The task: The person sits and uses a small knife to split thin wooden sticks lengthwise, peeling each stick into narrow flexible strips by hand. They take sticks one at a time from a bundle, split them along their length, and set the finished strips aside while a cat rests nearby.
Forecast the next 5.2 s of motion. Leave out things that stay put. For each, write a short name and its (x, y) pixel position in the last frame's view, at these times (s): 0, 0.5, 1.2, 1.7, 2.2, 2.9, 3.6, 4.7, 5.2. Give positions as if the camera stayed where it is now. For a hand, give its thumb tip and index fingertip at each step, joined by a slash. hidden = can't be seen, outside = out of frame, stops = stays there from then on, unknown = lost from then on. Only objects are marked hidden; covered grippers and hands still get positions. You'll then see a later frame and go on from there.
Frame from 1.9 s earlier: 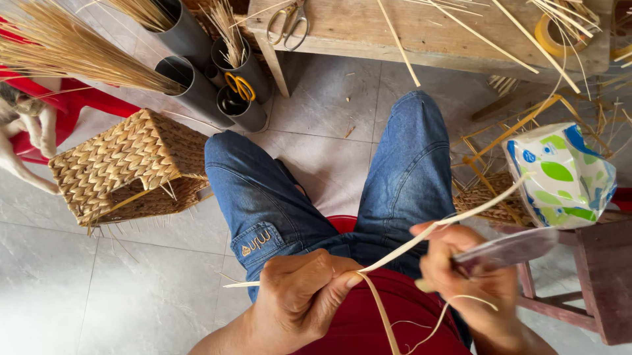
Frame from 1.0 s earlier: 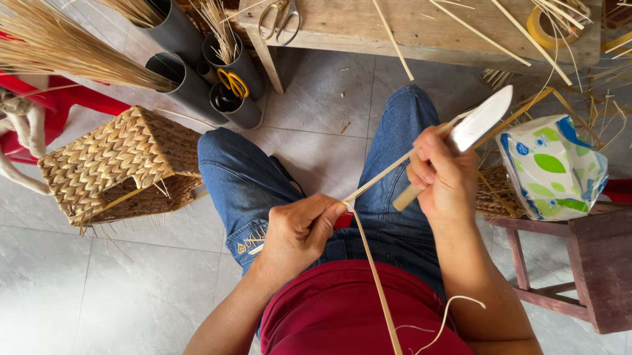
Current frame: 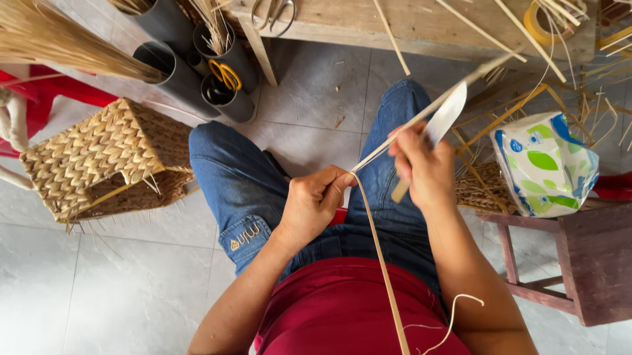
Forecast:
small knife with wooden handle: (430, 140) (399, 155) (378, 154) (376, 144) (368, 148) (326, 133) hidden (370, 136) (366, 179)
long pale wooden stick: (354, 175) (365, 177) (356, 174) (361, 192) (372, 248) (219, 85) (262, 44) (318, 149) (330, 179)
thin peeled wooden strip: hidden hidden hidden (401, 90) (394, 99) (291, 35) outside stops
left hand: (351, 178)/(352, 182) (338, 189)/(338, 196) (337, 172)/(343, 176) (338, 164)/(338, 162) (345, 174)/(345, 169) (283, 152)/(287, 153) (297, 150)/(300, 158) (322, 116)/(321, 98) (341, 155)/(345, 133)
right hand: (397, 138)/(394, 141) (369, 160)/(369, 167) (353, 157)/(353, 161) (354, 145)/(353, 148) (346, 143)/(346, 149) (321, 127)/(317, 125) (314, 45)/(315, 47) (374, 138)/(352, 119) (373, 175)/(356, 133)

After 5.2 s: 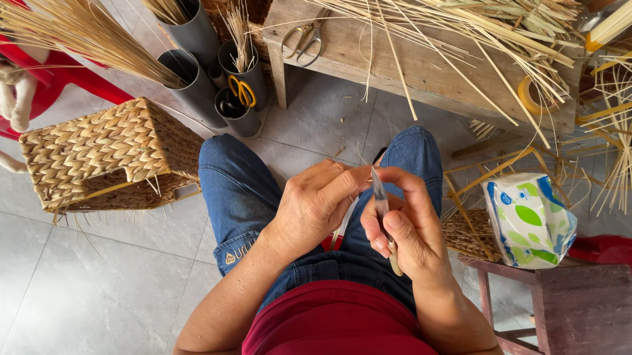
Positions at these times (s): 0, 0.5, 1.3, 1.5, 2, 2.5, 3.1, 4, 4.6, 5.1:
small knife with wooden handle: (384, 217) (387, 218) (388, 223) (387, 221) (389, 219) (382, 219) (365, 237) (349, 225) (364, 212) (398, 225)
long pale wooden stick: (349, 212) (343, 232) (374, 192) (375, 188) (378, 188) (364, 188) (343, 197) (322, 179) (298, 178) (370, 173)
left hand: (360, 191)/(371, 172) (364, 193)/(376, 176) (365, 198)/(372, 181) (368, 192)/(373, 177) (365, 196)/(374, 182) (364, 193)/(354, 179) (350, 186)/(339, 187) (313, 143)/(313, 144) (295, 136)/(297, 129) (362, 169)/(372, 160)
right hand: (393, 215)/(379, 173) (397, 217)/(383, 178) (400, 210)/(389, 182) (396, 206)/(386, 180) (398, 205)/(388, 177) (383, 202)/(374, 180) (351, 198)/(343, 184) (329, 192)/(328, 188) (360, 172)/(348, 169) (410, 228)/(394, 168)

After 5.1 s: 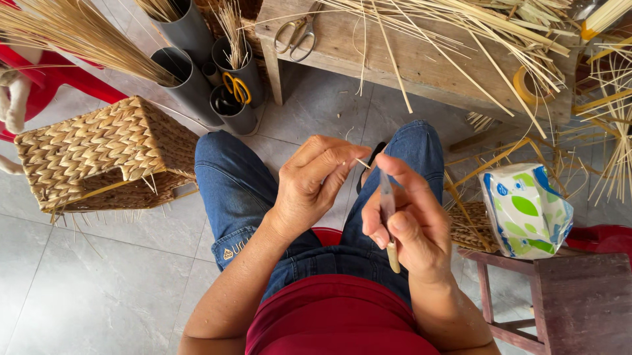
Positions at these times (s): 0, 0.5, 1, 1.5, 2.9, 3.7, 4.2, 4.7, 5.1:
small knife with wooden handle: (389, 215) (387, 221) (383, 222) (383, 225) (374, 232) (377, 166) (376, 168) (378, 171) (383, 185)
long pale wooden stick: (361, 165) (363, 172) (361, 177) (360, 178) hidden (339, 211) (337, 214) (339, 214) (342, 223)
left hand: (354, 161)/(362, 151) (364, 174)/(369, 156) (364, 181)/(370, 159) (360, 181)/(371, 157) (356, 176)/(357, 164) (358, 160)/(358, 148) (354, 160)/(356, 147) (359, 163)/(359, 153) (361, 166)/(363, 154)
right hand: (400, 217)/(384, 159) (396, 212)/(377, 164) (393, 206)/(378, 164) (391, 207)/(377, 166) (380, 211)/(373, 171) (381, 165)/(377, 135) (379, 163)/(373, 137) (381, 166)/(373, 141) (386, 172)/(378, 143)

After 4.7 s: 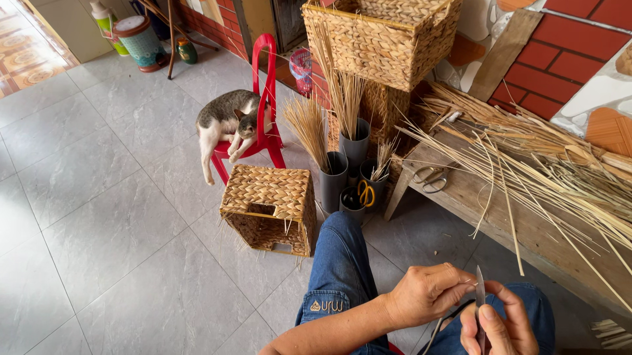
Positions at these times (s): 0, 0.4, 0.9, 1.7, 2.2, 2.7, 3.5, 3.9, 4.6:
small knife with wooden handle: (481, 316) (488, 326) (483, 351) outside outside (461, 353) (445, 298) (448, 316) (461, 311)
long pale wooden stick: (437, 327) (439, 335) (472, 296) (467, 287) (437, 268) (421, 216) (431, 255) (431, 262) (429, 256)
left hand: (471, 291)/(474, 282) (474, 294)/(479, 284) (460, 292)/(467, 281) (475, 283)/(479, 279) (459, 221)/(461, 227) (390, 160)/(395, 168) (436, 185)/(441, 187) (441, 204)/(441, 193) (443, 238)/(443, 233)
right hand: (486, 311)/(483, 286) (494, 314)/(491, 286) (489, 318)/(478, 296) (462, 304)/(457, 286) (429, 306)/(427, 298) (465, 308)/(455, 300) (419, 284)/(429, 287) (426, 294)/(427, 297) (432, 291)/(439, 292)

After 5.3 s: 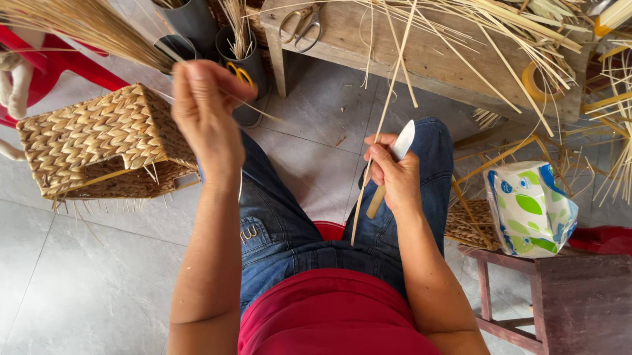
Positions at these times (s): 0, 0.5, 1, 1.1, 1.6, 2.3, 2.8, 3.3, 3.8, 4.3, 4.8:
small knife with wooden handle: (391, 168) (391, 163) (426, 162) (437, 165) (394, 210) (380, 220) (458, 195) (383, 200) (371, 229) (358, 264) (393, 241)
long pale wooden stick: (385, 113) (391, 121) (357, 178) (353, 182) (361, 187) (352, 198) (330, 197) (336, 196) (323, 181) (277, 140) (325, 171)
left hand: (198, 64)/(227, 73) (341, 138)/(342, 134) (327, 198)/(331, 203) (323, 202)/(328, 207) (326, 213)/(332, 211) (336, 217)/(339, 216) (306, 218)/(310, 219) (315, 217)/(322, 210) (351, 178)/(364, 182) (240, 68)/(253, 70) (301, 212)/(306, 203)
right hand: (373, 147)/(369, 144) (374, 140)/(373, 137) (419, 133)/(417, 134) (442, 131)/(429, 129) (381, 191)/(378, 164) (368, 198)/(369, 182) (457, 171)/(461, 149) (364, 200)/(369, 162) (355, 227)/(345, 195) (361, 270)/(340, 251) (392, 233)/(361, 194)

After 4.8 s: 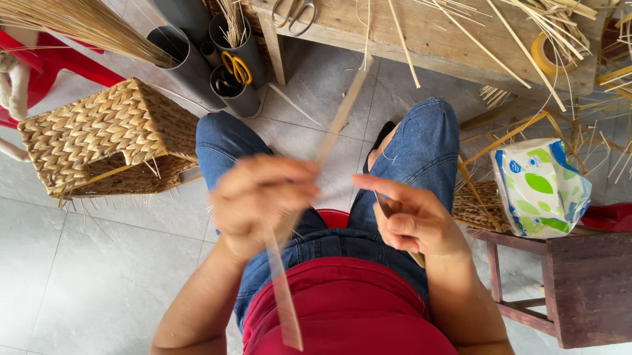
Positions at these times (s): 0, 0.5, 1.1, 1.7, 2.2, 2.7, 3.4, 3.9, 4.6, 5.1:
small knife with wooden handle: (397, 227) (395, 202) (377, 204) (424, 173) (480, 160) (403, 189) (345, 215) (395, 213) (389, 226) (388, 231)
long pale wooden stick: (321, 158) (403, 138) (395, 150) (376, 174) (350, 177) (357, 174) (317, 204) (350, 176) (354, 175) (356, 176)
left hand: (299, 202)/(303, 192) (345, 202)/(346, 176) (324, 220)/(336, 204) (284, 244)/(294, 232) (238, 253)/(248, 241) (255, 246)/(268, 243) (352, 161)/(358, 150) (357, 182)/(359, 163) (362, 180)/(362, 166) (363, 180)/(362, 170)
right hand: (395, 218)/(362, 180) (393, 183)/(368, 163) (362, 193)/(363, 173) (422, 148)/(416, 138) (493, 123)/(489, 111) (394, 166)/(382, 139) (336, 223)/(325, 192) (405, 194)/(383, 145) (401, 194)/(375, 162) (397, 199)/(373, 167)

